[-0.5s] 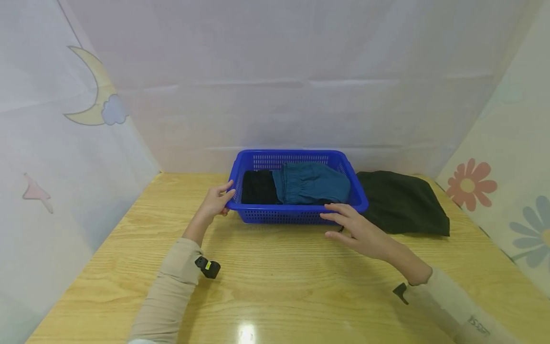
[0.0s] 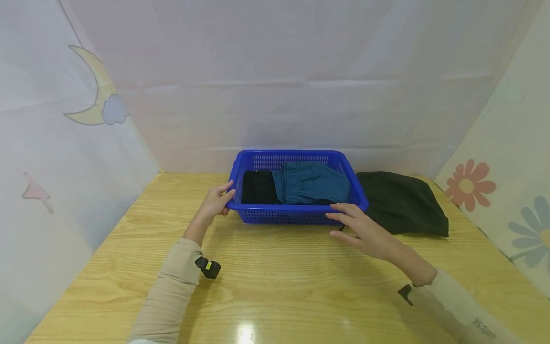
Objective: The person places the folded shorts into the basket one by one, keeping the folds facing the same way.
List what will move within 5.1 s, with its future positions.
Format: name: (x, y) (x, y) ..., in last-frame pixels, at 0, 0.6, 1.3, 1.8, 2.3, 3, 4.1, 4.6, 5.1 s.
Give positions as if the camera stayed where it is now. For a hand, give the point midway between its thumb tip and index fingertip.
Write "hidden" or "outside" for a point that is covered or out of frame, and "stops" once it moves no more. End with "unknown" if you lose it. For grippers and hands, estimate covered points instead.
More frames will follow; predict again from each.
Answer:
right hand: (336, 226) (351, 222) (373, 222) (379, 221) (383, 220) (382, 213) (376, 202) (373, 206) unknown

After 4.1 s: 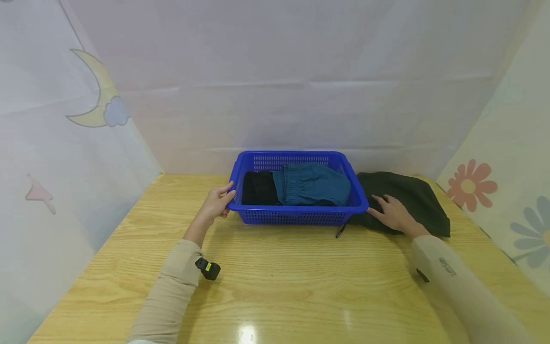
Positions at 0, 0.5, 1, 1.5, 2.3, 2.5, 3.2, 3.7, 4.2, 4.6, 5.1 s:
dark green folded shorts: (400, 204) (400, 204) (401, 205) (402, 207) (404, 213) (406, 215) (409, 224) (412, 230) (414, 239) (416, 245) (419, 252)

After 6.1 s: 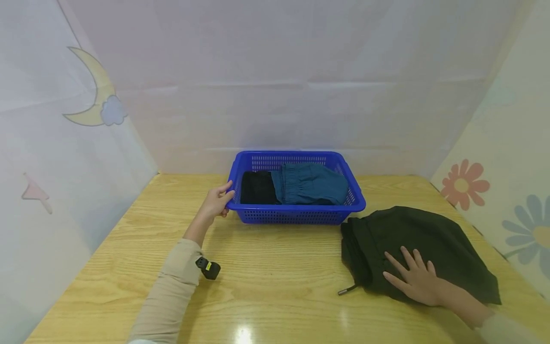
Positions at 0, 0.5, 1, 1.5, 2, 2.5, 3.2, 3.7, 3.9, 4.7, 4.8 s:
dark green folded shorts: (414, 253) (412, 255) (409, 257) (405, 258) (401, 261) (396, 263) (388, 267) (382, 268) (377, 269) (362, 270) (361, 271)

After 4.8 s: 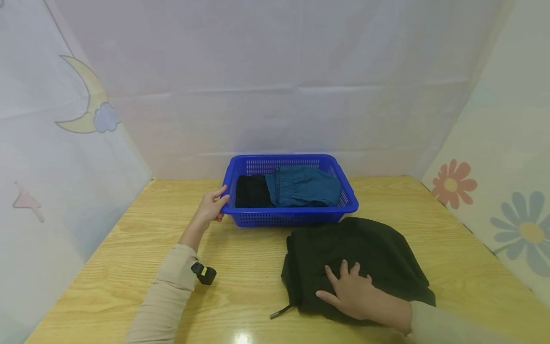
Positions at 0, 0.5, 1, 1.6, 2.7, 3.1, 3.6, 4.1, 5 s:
dark green folded shorts: (355, 270) (348, 272) (339, 274) (331, 275) (322, 277) stops
left hand: (232, 191) (233, 191) (233, 191) (233, 191) (233, 191) (233, 191) (233, 190) (230, 186) (241, 199)
right hand: (327, 283) (319, 285) (311, 288) (303, 291) (292, 292) (294, 293) (299, 287) (308, 278) (326, 268)

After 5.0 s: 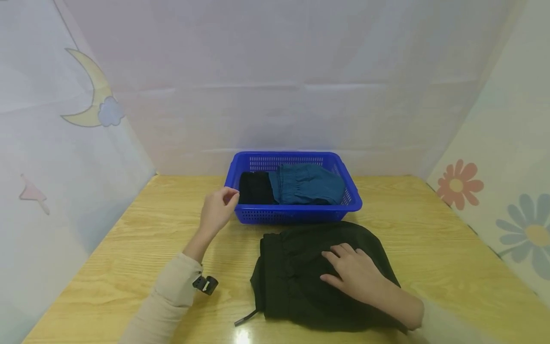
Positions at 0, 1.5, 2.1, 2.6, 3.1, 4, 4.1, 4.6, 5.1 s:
left hand: (244, 196) (269, 231) (274, 243) (275, 246) (275, 250) (277, 253) (278, 253) (289, 255) (295, 256)
right hand: (328, 266) (362, 251) (370, 250) (372, 250) (378, 246) (367, 258) (366, 258) (360, 260) (357, 259)

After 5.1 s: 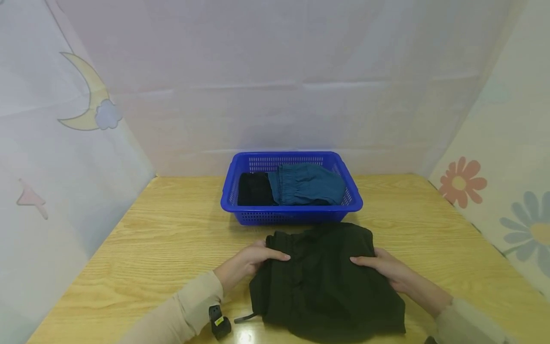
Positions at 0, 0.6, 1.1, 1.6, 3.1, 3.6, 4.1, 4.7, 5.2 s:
dark green folded shorts: (327, 282) (325, 285) (324, 285) (325, 285) (324, 271) (321, 255) (316, 243) (311, 223) hidden
left hand: (295, 258) (302, 267) (302, 266) (306, 265) (281, 243) (274, 228) (269, 217) (265, 201) unknown
right hand: (358, 260) (356, 252) (354, 250) (346, 260) (372, 251) (372, 235) (366, 224) (360, 205) unknown

